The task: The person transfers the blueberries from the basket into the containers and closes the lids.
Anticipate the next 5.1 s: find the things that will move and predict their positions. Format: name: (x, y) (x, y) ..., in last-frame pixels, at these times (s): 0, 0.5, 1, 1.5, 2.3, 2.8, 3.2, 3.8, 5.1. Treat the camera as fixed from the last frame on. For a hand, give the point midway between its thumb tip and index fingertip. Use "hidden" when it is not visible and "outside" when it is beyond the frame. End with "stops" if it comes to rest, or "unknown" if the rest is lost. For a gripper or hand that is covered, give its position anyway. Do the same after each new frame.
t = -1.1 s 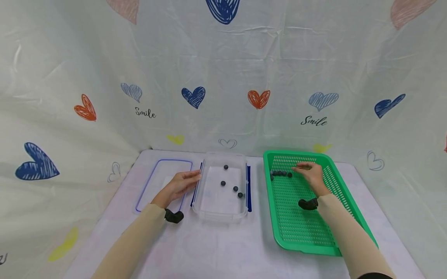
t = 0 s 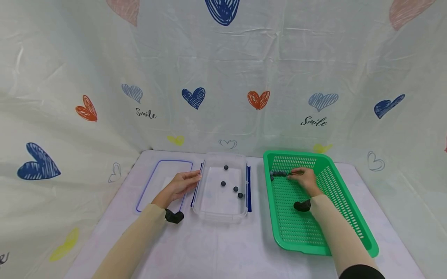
blueberry: (289, 175) (289, 175) (288, 174) (291, 169) (283, 158) (267, 155) (251, 160) (241, 167) (220, 201)
right hand: (289, 175) (289, 175) (289, 172) (291, 167) (282, 157) (266, 155) (250, 161) (239, 168) (232, 173)

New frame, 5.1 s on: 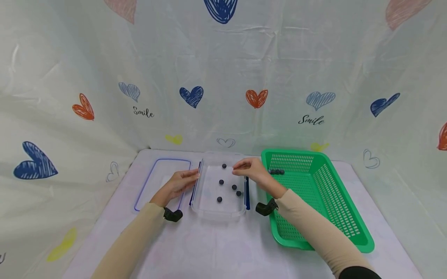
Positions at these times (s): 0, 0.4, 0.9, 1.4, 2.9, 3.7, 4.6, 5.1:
blueberry: (270, 177) (270, 177) (270, 177) (270, 177) (270, 177) (270, 176) (274, 173) (276, 168)
right hand: (230, 172) (241, 164) (259, 157) (271, 160) (270, 176) (269, 177) (274, 172) (276, 166)

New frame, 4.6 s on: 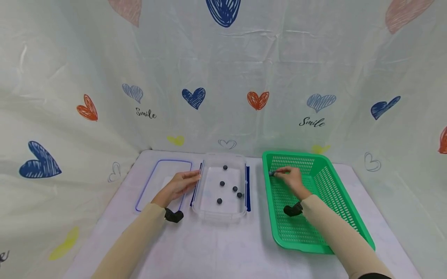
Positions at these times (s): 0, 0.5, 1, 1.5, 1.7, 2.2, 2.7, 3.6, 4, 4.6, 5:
blueberry: (275, 174) (277, 170) (270, 164) (258, 162) (252, 163) (242, 169) (237, 174) (237, 204) stops
right hand: (275, 173) (277, 168) (269, 164) (258, 164) (252, 165) (241, 171) (235, 176) (236, 177) (247, 170) (266, 164) (273, 164)

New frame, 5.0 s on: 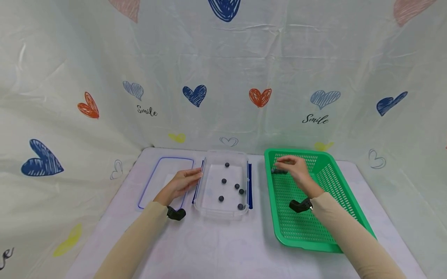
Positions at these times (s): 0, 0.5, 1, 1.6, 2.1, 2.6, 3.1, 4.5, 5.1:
blueberry: (285, 171) (285, 171) (285, 171) (285, 171) (285, 171) (285, 171) (289, 167) (281, 158) (268, 159)
right hand: (275, 162) (284, 163) (289, 167) (286, 171) (285, 172) (286, 171) (289, 169) (283, 158) (268, 160)

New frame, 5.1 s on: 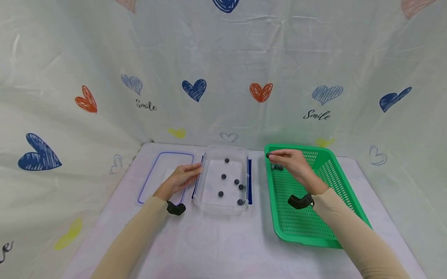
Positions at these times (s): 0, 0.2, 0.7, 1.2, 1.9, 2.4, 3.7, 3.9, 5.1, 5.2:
blueberry: (268, 155) (261, 156) (250, 157) (243, 161) (239, 196) stops
right hand: (269, 156) (262, 157) (251, 158) (243, 162) (239, 164) (254, 160) (280, 158) (280, 160) (280, 168) (280, 168)

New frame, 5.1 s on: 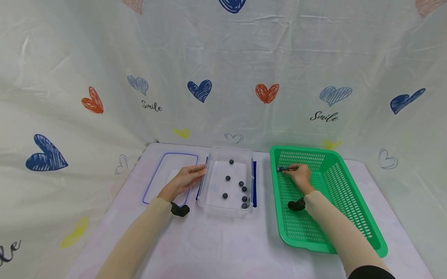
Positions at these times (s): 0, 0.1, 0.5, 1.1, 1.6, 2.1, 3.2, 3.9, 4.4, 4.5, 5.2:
blueberry: (286, 169) (286, 169) (286, 169) (290, 169) (295, 164) (297, 159) (282, 156) (256, 162) (247, 167) (245, 168) (232, 192)
right hand: (285, 170) (285, 170) (285, 171) (291, 169) (295, 163) (296, 159) (283, 158) (255, 163) (246, 169) (245, 170) (239, 175)

